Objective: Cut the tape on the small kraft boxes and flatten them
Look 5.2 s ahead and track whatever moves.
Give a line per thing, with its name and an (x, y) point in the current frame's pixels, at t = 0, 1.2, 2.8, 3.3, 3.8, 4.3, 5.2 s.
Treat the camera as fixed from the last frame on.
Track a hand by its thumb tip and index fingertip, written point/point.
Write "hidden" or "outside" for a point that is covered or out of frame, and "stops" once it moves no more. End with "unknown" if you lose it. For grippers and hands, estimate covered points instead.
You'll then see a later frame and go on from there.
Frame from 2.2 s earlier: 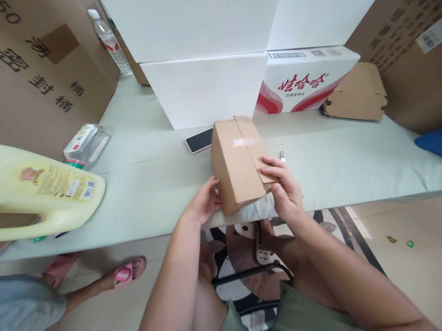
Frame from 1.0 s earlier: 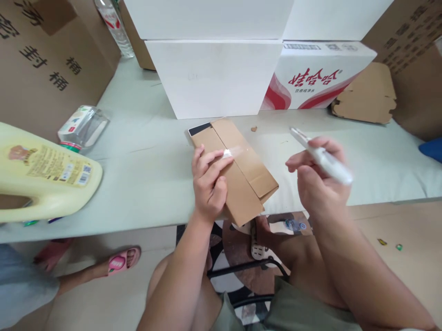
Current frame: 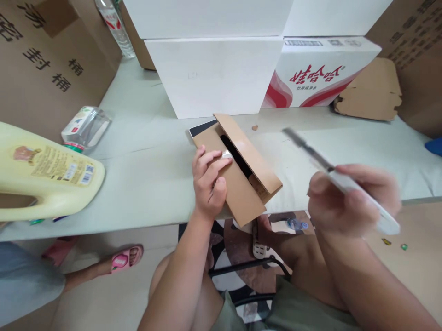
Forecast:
small kraft box: (238, 168) (235, 143) (214, 169) (219, 162) (407, 150) (374, 87) (374, 87)
left hand: (220, 177)/(231, 162) (209, 167)/(195, 149) unknown

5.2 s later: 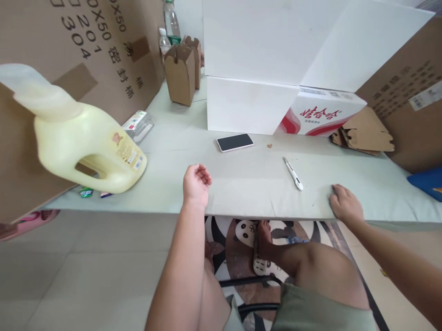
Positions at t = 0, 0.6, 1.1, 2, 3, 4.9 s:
small kraft box: (180, 75) (180, 75) (180, 98) (242, 192) (245, 187) (248, 160)
left hand: (200, 164)/(201, 168) (178, 166)/(182, 169) (171, 165)/(174, 168) (219, 169)/(225, 166) (241, 175)/(237, 169) (247, 168)/(236, 166)
right hand: (331, 194)/(328, 187) (243, 156)/(239, 152) (177, 106)/(177, 92) (289, 180)/(303, 158) (312, 190)/(309, 175) (301, 196)/(298, 173)

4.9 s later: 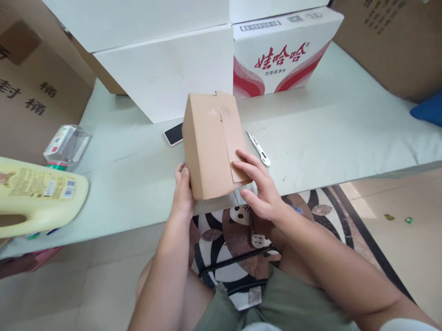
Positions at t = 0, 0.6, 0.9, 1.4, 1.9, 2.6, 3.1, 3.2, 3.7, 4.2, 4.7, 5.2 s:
white utility knife: (259, 149) (259, 149) (259, 149) (257, 149) (247, 151) (236, 152) (241, 149) (242, 147) (240, 151) (289, 134) (255, 149) (260, 143)
small kraft box: (214, 145) (220, 155) (206, 158) (195, 159) (202, 160) (220, 162) (221, 161) (221, 160) (221, 162) (225, 163) (216, 164) (200, 153)
left hand: (190, 165)/(186, 162) (201, 177)/(206, 175) (187, 181)/(186, 162) (183, 188)/(194, 171) (197, 194)/(204, 173) (237, 208)/(238, 177) (238, 209)/(240, 179) (237, 208)/(240, 179) (237, 209)/(240, 180) (227, 204)/(233, 181) (238, 217)/(210, 176) (171, 188)/(149, 172)
right hand: (239, 192)/(231, 163) (246, 182)/(234, 167) (229, 190)/(219, 179) (255, 161)/(253, 153) (252, 159)/(248, 158) (226, 149)/(224, 146) (227, 145)/(223, 141) (229, 145)/(224, 141) (224, 148)/(222, 148) (283, 144)/(283, 130) (247, 189)/(252, 150) (247, 164)/(249, 148)

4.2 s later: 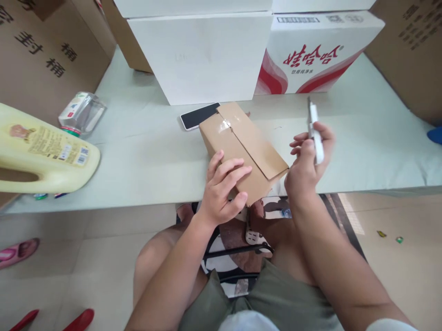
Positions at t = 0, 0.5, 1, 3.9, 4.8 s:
white utility knife: (314, 132) (277, 142) (260, 155) stops
small kraft box: (242, 153) (230, 154) (214, 141) (234, 124) (360, 77)
left hand: (244, 191)/(252, 170) (252, 205)/(234, 160) (189, 167)/(170, 148) (132, 160)/(145, 138) (139, 150)/(154, 141)
right hand: (309, 140)/(310, 126) (268, 179)/(278, 141) (263, 158)/(266, 143) (284, 146)/(285, 157) (361, 145)/(365, 137)

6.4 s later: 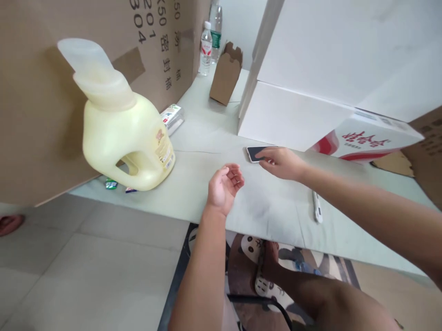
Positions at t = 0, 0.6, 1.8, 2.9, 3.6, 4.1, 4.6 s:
small kraft box: (226, 75) (221, 77) (306, 213) (311, 207) (310, 206) (309, 206) (282, 184)
left hand: (230, 167)/(237, 167) (214, 157)/(229, 169) (283, 185)/(278, 171) (315, 201)/(293, 193) (307, 194)/(290, 190) (305, 197)/(292, 190) (264, 175)/(259, 171)
right hand: (260, 161)/(254, 160) (219, 69)/(229, 63) (373, 219)/(341, 208) (370, 209)/(356, 200) (370, 210)/(354, 199) (373, 213)/(350, 195) (349, 203)/(318, 190)

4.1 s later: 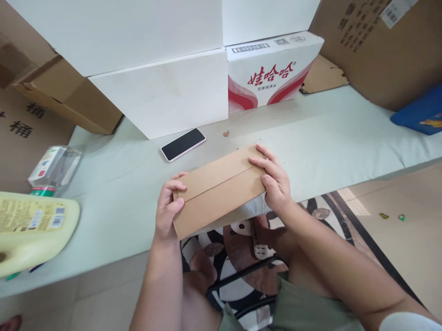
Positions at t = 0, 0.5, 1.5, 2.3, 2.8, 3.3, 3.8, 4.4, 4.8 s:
small kraft box: (221, 191) (196, 179) (199, 162) (212, 170) (216, 174) (222, 175) (209, 181) stops
left hand: (185, 197)/(181, 192) (142, 193)/(146, 188) (165, 182)/(176, 179) (183, 178)/(195, 176) unknown
right hand: (262, 174)/(247, 162) (253, 169)/(236, 164) (249, 182)/(231, 160) (247, 194)/(234, 161) (247, 191)/(239, 167) (253, 185)/(241, 167) (232, 212)/(221, 183) (229, 211)/(221, 185) (235, 213)/(221, 185)

